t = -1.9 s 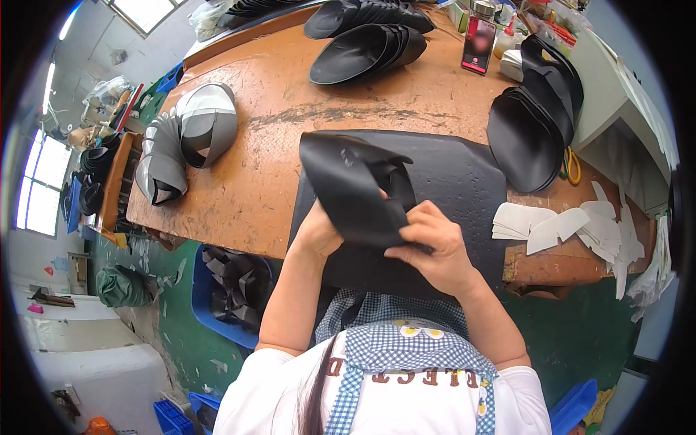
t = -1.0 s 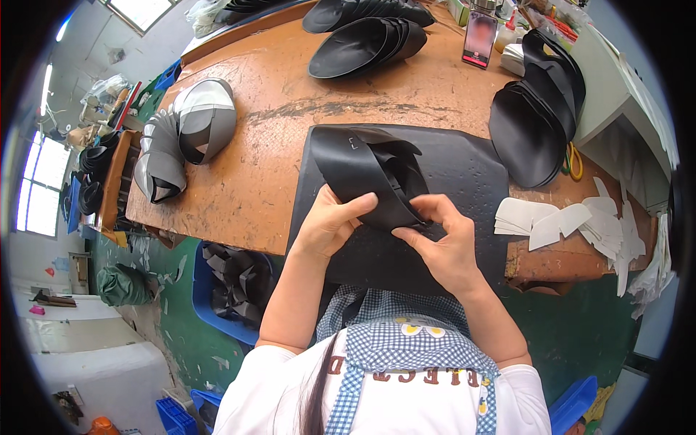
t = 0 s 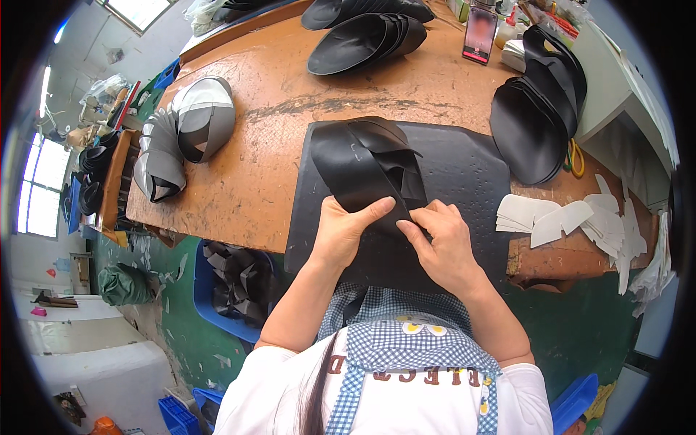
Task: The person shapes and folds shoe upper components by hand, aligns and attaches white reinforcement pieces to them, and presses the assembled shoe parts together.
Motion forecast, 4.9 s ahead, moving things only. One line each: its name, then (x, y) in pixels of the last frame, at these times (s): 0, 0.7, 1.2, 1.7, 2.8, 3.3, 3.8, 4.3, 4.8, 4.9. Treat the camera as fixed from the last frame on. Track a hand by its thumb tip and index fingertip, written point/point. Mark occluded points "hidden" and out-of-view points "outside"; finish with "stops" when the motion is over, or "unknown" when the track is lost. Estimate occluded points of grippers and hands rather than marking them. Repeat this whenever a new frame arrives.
black leather shoe upper: (368, 174) (380, 168) (361, 193) (360, 186) (399, 176) (414, 159) (420, 176) (400, 234) (401, 250) (399, 251)
left hand: (388, 204)/(386, 192) (361, 203)/(362, 171) (360, 207)/(360, 186) (357, 210)/(355, 189) (405, 205)/(357, 158) (440, 253)/(438, 239) (434, 270)/(432, 257) (437, 195)/(413, 188) (432, 211)/(415, 214) (434, 212)/(410, 212)
right hand: (401, 226)/(409, 223) (407, 220)/(417, 226) (389, 237)/(403, 238) (390, 232)/(398, 227) (407, 202)/(407, 221) (465, 172)/(454, 186) (460, 193)/(453, 206) (437, 230)/(435, 217) (449, 200)/(459, 184) (433, 210)/(437, 207)

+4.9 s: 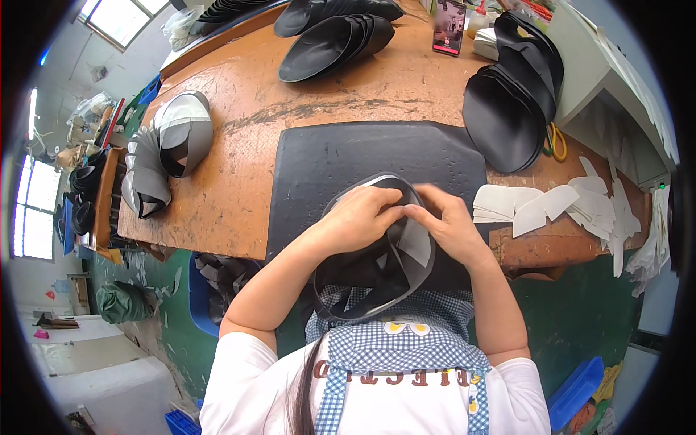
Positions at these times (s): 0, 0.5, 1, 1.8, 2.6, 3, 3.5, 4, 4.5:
black leather shoe upper: (375, 250) (402, 172) (390, 191) (393, 190) (388, 197) (389, 202) (393, 199) (400, 188) (395, 251)
left hand: (407, 209)/(384, 211) (339, 168)/(330, 189) (388, 279)/(370, 231) (393, 241)/(364, 207) (350, 219)/(347, 200) (398, 259)/(364, 206) (400, 262)/(379, 206) (422, 261)/(415, 213) (382, 205)/(401, 183)
right hand: (406, 206)/(412, 203) (473, 170)/(486, 161) (392, 232)/(398, 211) (411, 202)/(409, 213) (381, 247)/(387, 212) (392, 204)/(399, 204) (414, 214)/(429, 227) (417, 196)/(435, 203) (424, 238)/(425, 220)

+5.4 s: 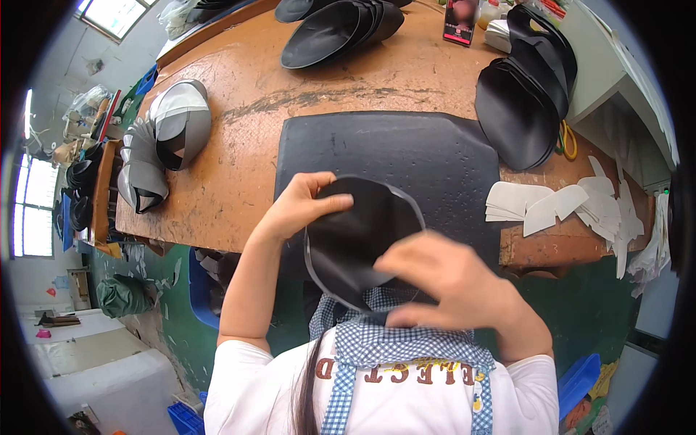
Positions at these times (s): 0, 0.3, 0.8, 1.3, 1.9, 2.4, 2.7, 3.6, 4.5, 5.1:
black leather shoe upper: (364, 241) (377, 165) (388, 173) (385, 187) (379, 188) (380, 184) (380, 183) (414, 194) (402, 197) (402, 200)
left hand: (350, 209)/(350, 190) (322, 159)/(324, 168) (360, 199)/(381, 200) (401, 251)/(381, 198) (346, 198)/(337, 191) (344, 200)/(331, 193) (321, 185)/(319, 192) (390, 261)/(395, 214) (361, 219)/(382, 209) (356, 235)/(378, 218)
right hand: (408, 286)/(397, 253) (439, 232)/(435, 211) (402, 223)/(412, 220) (386, 248)/(401, 208) (377, 266)/(397, 209) (365, 260)/(383, 203) (351, 267)/(357, 211) (453, 238)/(439, 225) (440, 240)/(418, 218) (438, 263)/(411, 254)

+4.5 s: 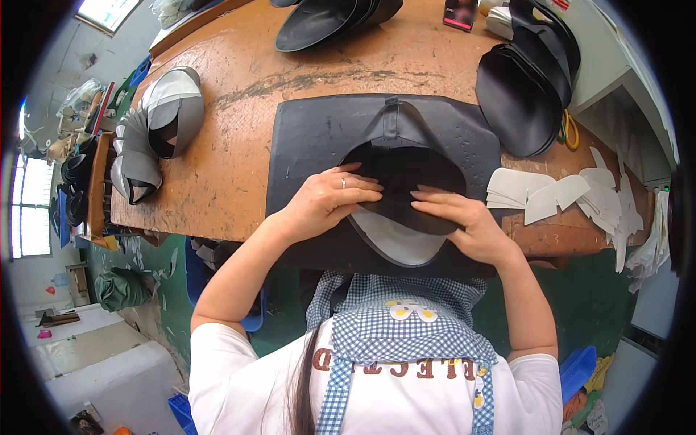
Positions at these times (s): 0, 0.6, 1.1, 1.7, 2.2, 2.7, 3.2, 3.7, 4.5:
black leather shoe upper: (400, 183) (400, 186) (402, 186) (401, 181) (402, 181) (399, 186) (391, 193) (387, 190) (389, 204)
left hand: (358, 206)/(379, 195) (352, 222)/(376, 205) (355, 226)/(378, 211) (381, 229)/(384, 200) (382, 230)/(384, 210) (381, 230)/(382, 196) (358, 230)/(368, 214) (348, 234)/(349, 221) (404, 158)/(412, 144)
right hand: (439, 227)/(416, 204) (437, 251)/(410, 242) (429, 260)/(426, 245) (399, 230)/(397, 208) (394, 238)/(397, 219) (402, 224)/(404, 215) (394, 222)/(396, 208) (374, 263)/(370, 209) (402, 254)/(411, 238)

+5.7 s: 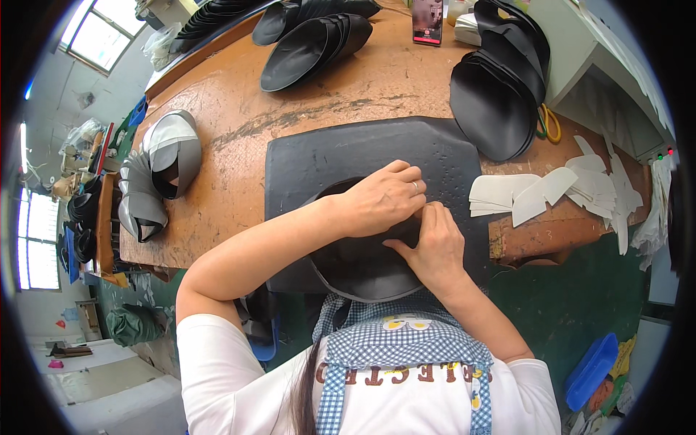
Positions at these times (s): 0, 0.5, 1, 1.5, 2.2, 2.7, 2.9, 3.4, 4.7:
black leather shoe upper: (368, 241) (366, 237) (370, 233) (375, 233) (366, 234) (371, 232) (365, 221) (364, 220) (367, 227)
left hand: (408, 216)/(410, 210) (376, 199)/(377, 179) (369, 185)/(364, 172) (366, 178)/(361, 172) (324, 169)/(324, 171) (334, 190)/(321, 164) (329, 176)/(322, 158) (327, 180)/(321, 159) (322, 169)/(318, 161)
right hand: (396, 241)/(417, 221) (402, 231)/(412, 220) (400, 236)/(393, 203) (391, 253)/(403, 200) (392, 257)/(390, 210) (368, 230)/(357, 213) (359, 231)/(341, 205) (355, 226)/(343, 187) (386, 293)/(374, 264)

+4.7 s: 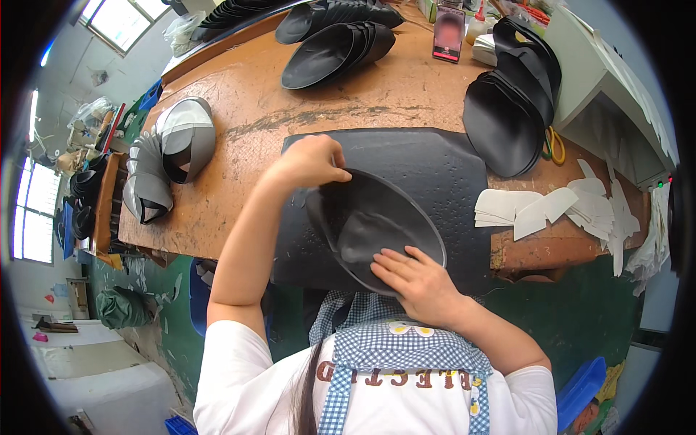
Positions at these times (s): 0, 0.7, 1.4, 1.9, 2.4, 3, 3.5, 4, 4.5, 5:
black leather shoe upper: (375, 228) (382, 241) (385, 234) (380, 233) (386, 232) (387, 232) (388, 216) stops
left hand: (337, 169)/(334, 161) (376, 228)/(375, 209) (390, 238)/(385, 223) (393, 255)/(388, 243) (393, 237)/(381, 222) (394, 233)/(381, 221) (377, 232)/(351, 177) (376, 220)/(359, 188) (381, 224)/(364, 194) (373, 217)/(363, 198)
right hand: (389, 294)/(380, 265) (426, 279)/(425, 285) (401, 220)/(402, 231) (401, 220)/(403, 225) (405, 212)/(412, 229) (404, 228)/(402, 228) (429, 234)/(419, 208) (395, 220)/(402, 204) (399, 217)/(411, 208) (389, 226)/(395, 214)

